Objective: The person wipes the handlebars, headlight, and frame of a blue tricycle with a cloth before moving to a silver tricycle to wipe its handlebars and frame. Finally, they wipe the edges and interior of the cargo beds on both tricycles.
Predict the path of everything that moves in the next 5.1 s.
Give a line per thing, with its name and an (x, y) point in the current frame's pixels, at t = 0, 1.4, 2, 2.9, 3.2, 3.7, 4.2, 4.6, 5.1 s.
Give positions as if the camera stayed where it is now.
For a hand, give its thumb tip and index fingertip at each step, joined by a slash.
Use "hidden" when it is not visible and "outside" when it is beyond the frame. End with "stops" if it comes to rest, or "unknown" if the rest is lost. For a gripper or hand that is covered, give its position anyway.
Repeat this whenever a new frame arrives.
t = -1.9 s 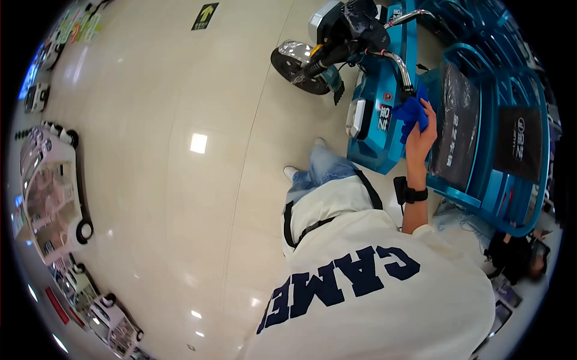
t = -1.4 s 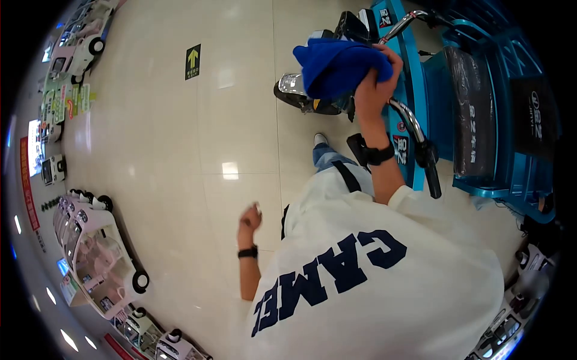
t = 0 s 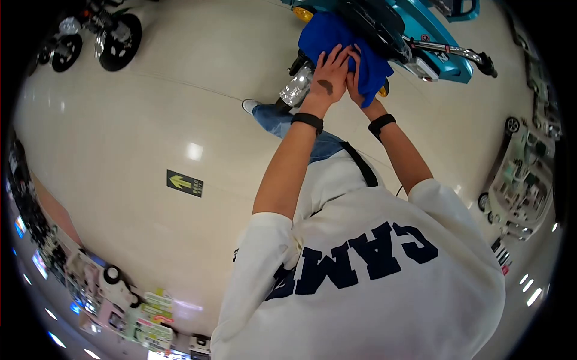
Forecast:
blue cleaning cloth: (343, 49) (348, 48) outside outside outside outside hidden hidden hidden
left hand: (347, 71)/(350, 52) (324, 42)/(347, 34) outside outside outside outside unknown
right hand: (349, 66)/(348, 48) (341, 43)/(349, 27) outside outside outside outside unknown

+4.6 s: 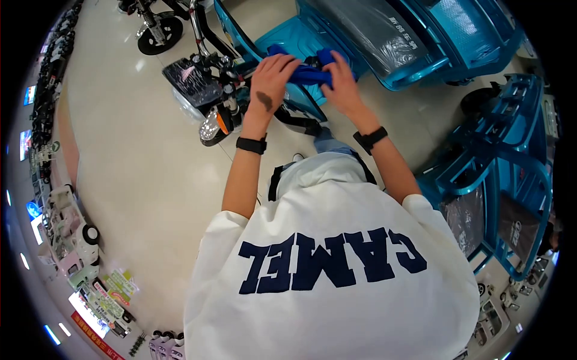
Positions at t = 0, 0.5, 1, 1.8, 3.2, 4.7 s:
blue cleaning cloth: (305, 71) (320, 67) (315, 70) (273, 71) (328, 69) (437, 59)
left hand: (282, 74)/(300, 58) (295, 70)/(299, 57) (281, 74)/(297, 59) (261, 72)/(269, 57) (331, 77)/(335, 59) (438, 75)/(441, 67)
right hand: (328, 80)/(330, 65) (323, 78)/(323, 51) (327, 76)/(321, 52) (280, 63)/(275, 52) (346, 83)/(343, 60) (446, 67)/(442, 50)

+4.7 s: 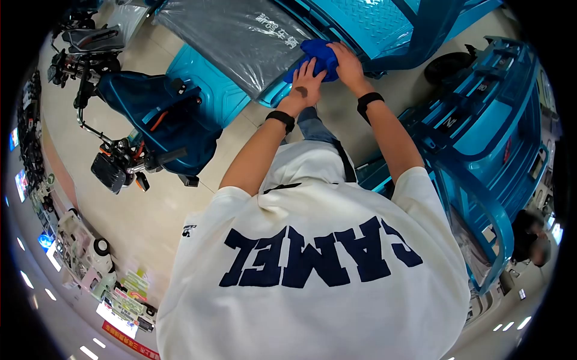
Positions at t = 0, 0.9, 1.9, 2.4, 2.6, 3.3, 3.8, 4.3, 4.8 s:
blue cleaning cloth: (316, 59) (269, 109) (310, 69) (274, 101) (260, 120) (166, 176) (126, 177) (128, 168) (130, 163)
left hand: (315, 84)/(324, 68) (269, 126)/(276, 121) (307, 85)/(304, 68) (270, 114)/(273, 105) (250, 130)/(252, 122) (160, 195)/(154, 191) (118, 181)/(112, 180) (127, 160)/(127, 154) (132, 151)/(129, 143)
right hand: (337, 63)/(325, 42) (281, 119)/(265, 108) (326, 62)/(314, 54) (289, 87)/(273, 83) (267, 102)/(254, 98) (172, 151)/(157, 142) (143, 173)/(127, 166) (129, 170)/(122, 167) (131, 178)/(123, 174)

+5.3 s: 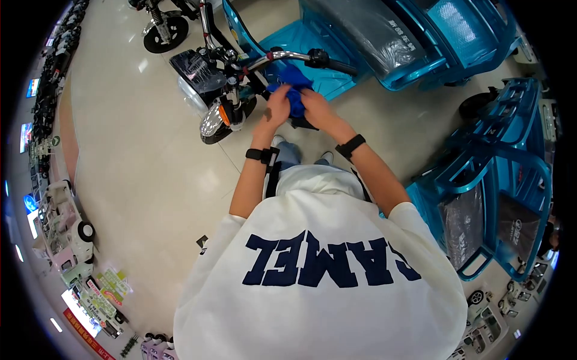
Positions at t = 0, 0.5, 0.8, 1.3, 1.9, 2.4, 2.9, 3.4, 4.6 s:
blue cleaning cloth: (292, 90) (340, 101) (310, 91) (299, 92) (300, 111) (272, 98) (293, 109) (270, 129) (176, 87)
left hand: (286, 91)/(293, 80) (325, 95)/(341, 89) (299, 100)/(315, 90) (286, 94)/(295, 79) (289, 122)/(288, 105) (266, 110)/(262, 97) (280, 120)/(283, 108) (239, 160)/(238, 162) (156, 97)/(157, 90)
right hand: (305, 103)/(297, 93) (342, 118)/(343, 105) (305, 108)/(310, 93) (293, 115)/(293, 105) (285, 126)/(285, 116) (265, 116)/(266, 106) (286, 124)/(286, 113) (285, 130)/(279, 122) (176, 91)/(169, 81)

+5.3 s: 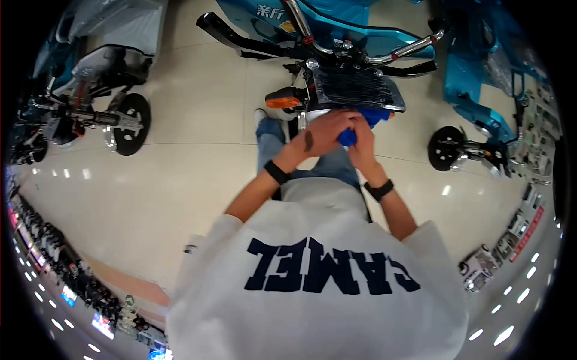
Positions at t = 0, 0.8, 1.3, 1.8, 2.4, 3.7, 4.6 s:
blue cleaning cloth: (361, 124) (318, 111) (310, 107) (267, 93) (218, 32) (105, 54) (61, 66)
left hand: (342, 136)/(354, 124) (276, 112)/(282, 96) (257, 106)/(263, 98) (227, 88)/(233, 82) (195, 35)/(212, 22) (82, 73)/(85, 69) (54, 75)/(55, 73)
right hand: (348, 134)/(344, 119) (306, 115)/(310, 98) (306, 107)/(312, 93) (261, 99)/(267, 81) (221, 40)/(228, 16) (136, 32)/(126, 23) (62, 54)/(64, 52)

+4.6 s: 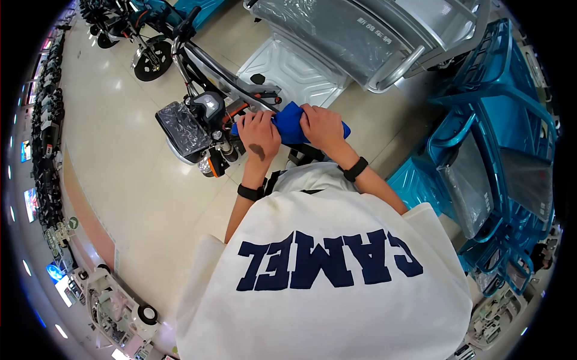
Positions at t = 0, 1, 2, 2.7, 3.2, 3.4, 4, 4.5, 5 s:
blue cleaning cloth: (290, 124) (289, 123) (290, 119) (373, 92) (404, 63) (404, 63) (409, 54) (413, 52) (395, 76)
left hand: (272, 119)/(271, 112) (268, 119)/(270, 115) (256, 106)/(258, 108) (372, 68)/(375, 69) (404, 73)/(404, 68) (402, 76)/(401, 68) (412, 64)/(410, 54) (412, 60)/(407, 50) (383, 85)/(381, 83)
right hand: (303, 112)/(304, 106) (312, 114)/(314, 105) (311, 116)/(314, 106) (377, 78)/(371, 73) (406, 69)/(404, 56) (407, 70)/(404, 55) (417, 56)/(412, 44) (420, 50)/(416, 41) (398, 77)/(388, 68)

